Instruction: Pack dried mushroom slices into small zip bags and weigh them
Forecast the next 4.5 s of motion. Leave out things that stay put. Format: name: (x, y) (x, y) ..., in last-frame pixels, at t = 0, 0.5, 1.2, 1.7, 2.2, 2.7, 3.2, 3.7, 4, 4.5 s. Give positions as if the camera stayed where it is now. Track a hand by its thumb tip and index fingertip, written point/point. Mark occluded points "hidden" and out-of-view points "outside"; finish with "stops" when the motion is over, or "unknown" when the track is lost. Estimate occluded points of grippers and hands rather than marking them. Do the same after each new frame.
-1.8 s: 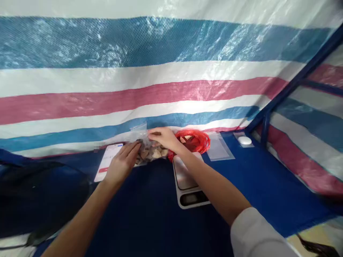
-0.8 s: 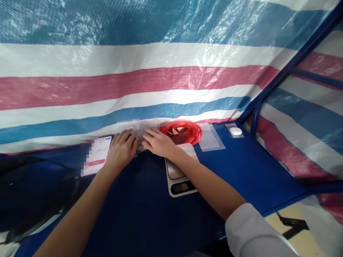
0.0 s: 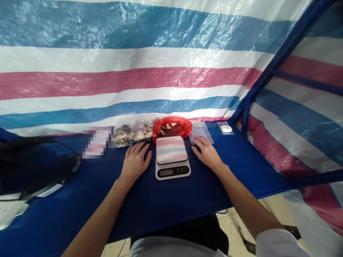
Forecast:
small clear zip bag: (202, 131) (202, 131) (202, 131) (202, 131) (199, 132) (198, 135) (178, 134) (169, 134) (166, 133) (166, 134)
left hand: (150, 152)/(150, 145) (151, 154)/(150, 144) (151, 154)/(150, 145) (152, 152)/(151, 143) (152, 152)/(150, 144) (154, 146)/(155, 141) (169, 127)/(173, 128) (159, 124)/(161, 125) stops
right hand: (193, 147)/(190, 141) (193, 149)/(191, 141) (193, 149)/(191, 142) (193, 141)/(192, 135) (195, 138)/(193, 138) (199, 134)/(197, 134) (178, 128)/(176, 127) (177, 123)/(173, 126) (166, 121)/(163, 125) (163, 128)/(163, 129)

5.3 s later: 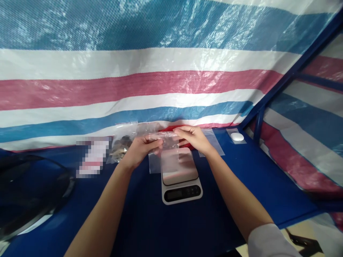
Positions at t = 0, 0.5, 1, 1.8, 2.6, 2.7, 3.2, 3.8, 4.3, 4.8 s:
small clear zip bag: (163, 153) (159, 156) (162, 159) (163, 156) (167, 152) (167, 152) (171, 149) (170, 149) (170, 151) (172, 149)
left hand: (164, 141)/(164, 144) (161, 139)/(158, 138) (166, 136)/(165, 149) (168, 141)/(167, 146) (165, 141)/(164, 147) (164, 142)/(163, 147) (178, 154)/(169, 130) (174, 151)/(171, 135) (176, 152)/(172, 135) (177, 154)/(171, 132)
right hand: (174, 133)/(171, 132) (170, 140)/(168, 140) (168, 142)/(168, 148) (170, 145)/(171, 150) (173, 142)/(175, 146) (174, 142)/(176, 146) (172, 142)/(175, 146) (174, 142)/(175, 146) (171, 142)/(173, 146) (173, 141)/(172, 142)

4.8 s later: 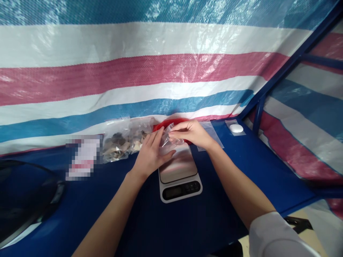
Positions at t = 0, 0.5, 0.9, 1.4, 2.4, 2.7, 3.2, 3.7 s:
small clear zip bag: (168, 146) (165, 147) (156, 144) (150, 144) (153, 145) (155, 145) (158, 150) (157, 145)
pale dried mushroom slice: hidden hidden hidden hidden (169, 133) (171, 130) (161, 139) hidden
left hand: (174, 150)/(166, 127) (173, 146)/(166, 128) (167, 141)/(159, 127) (161, 138)/(154, 126) (165, 139)/(158, 127) (167, 142)/(161, 127) (172, 148)/(167, 129) (168, 142)/(163, 128)
right hand: (169, 137)/(167, 138) (167, 138)/(165, 139) (181, 130)/(177, 129) (169, 130)/(168, 132) (169, 132)/(169, 134) (173, 129)/(170, 129) (163, 141)/(159, 144) (174, 132)/(169, 130)

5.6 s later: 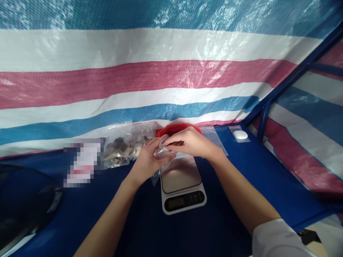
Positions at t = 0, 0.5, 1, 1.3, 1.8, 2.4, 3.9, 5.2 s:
small clear zip bag: (160, 158) (160, 158) (160, 158) (159, 156) (159, 155) (152, 151) (151, 151) (160, 155)
left hand: (174, 155)/(171, 137) (175, 155)/(171, 138) (174, 155)/(171, 138) (172, 153)/(169, 135) (169, 150)/(165, 134) (160, 144)/(155, 133) (159, 143)/(154, 131) (173, 153)/(172, 139)
right hand: (168, 147)/(163, 149) (167, 148)/(168, 154) (166, 150)/(162, 150) (166, 149)/(161, 149) (171, 143)/(167, 141) (171, 138)/(169, 140) unknown

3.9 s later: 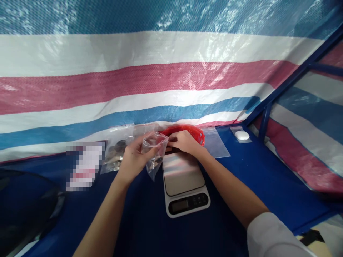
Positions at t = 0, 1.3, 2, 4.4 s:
small clear zip bag: (154, 153) (164, 158) (160, 155) (161, 157)
left hand: (162, 145)/(157, 133) (177, 155)/(175, 141) (171, 148)/(166, 137) (173, 153)/(171, 140)

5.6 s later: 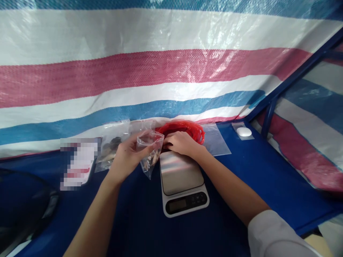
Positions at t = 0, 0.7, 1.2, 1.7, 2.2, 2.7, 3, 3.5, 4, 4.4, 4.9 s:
dark dried mushroom slice: hidden hidden hidden hidden hidden hidden hidden hidden (168, 138) (174, 129) (160, 147)
left hand: (160, 143)/(154, 131) (164, 148)/(160, 134) (168, 152)/(168, 136) (167, 152)/(168, 138) (160, 146)/(154, 132) (154, 144)/(149, 131) (153, 143)/(147, 131) (155, 144)/(150, 131) (158, 145)/(153, 131) (164, 149)/(160, 134) (169, 153)/(170, 140)
right hand: (166, 146)/(161, 147) (171, 135)/(169, 137) unknown

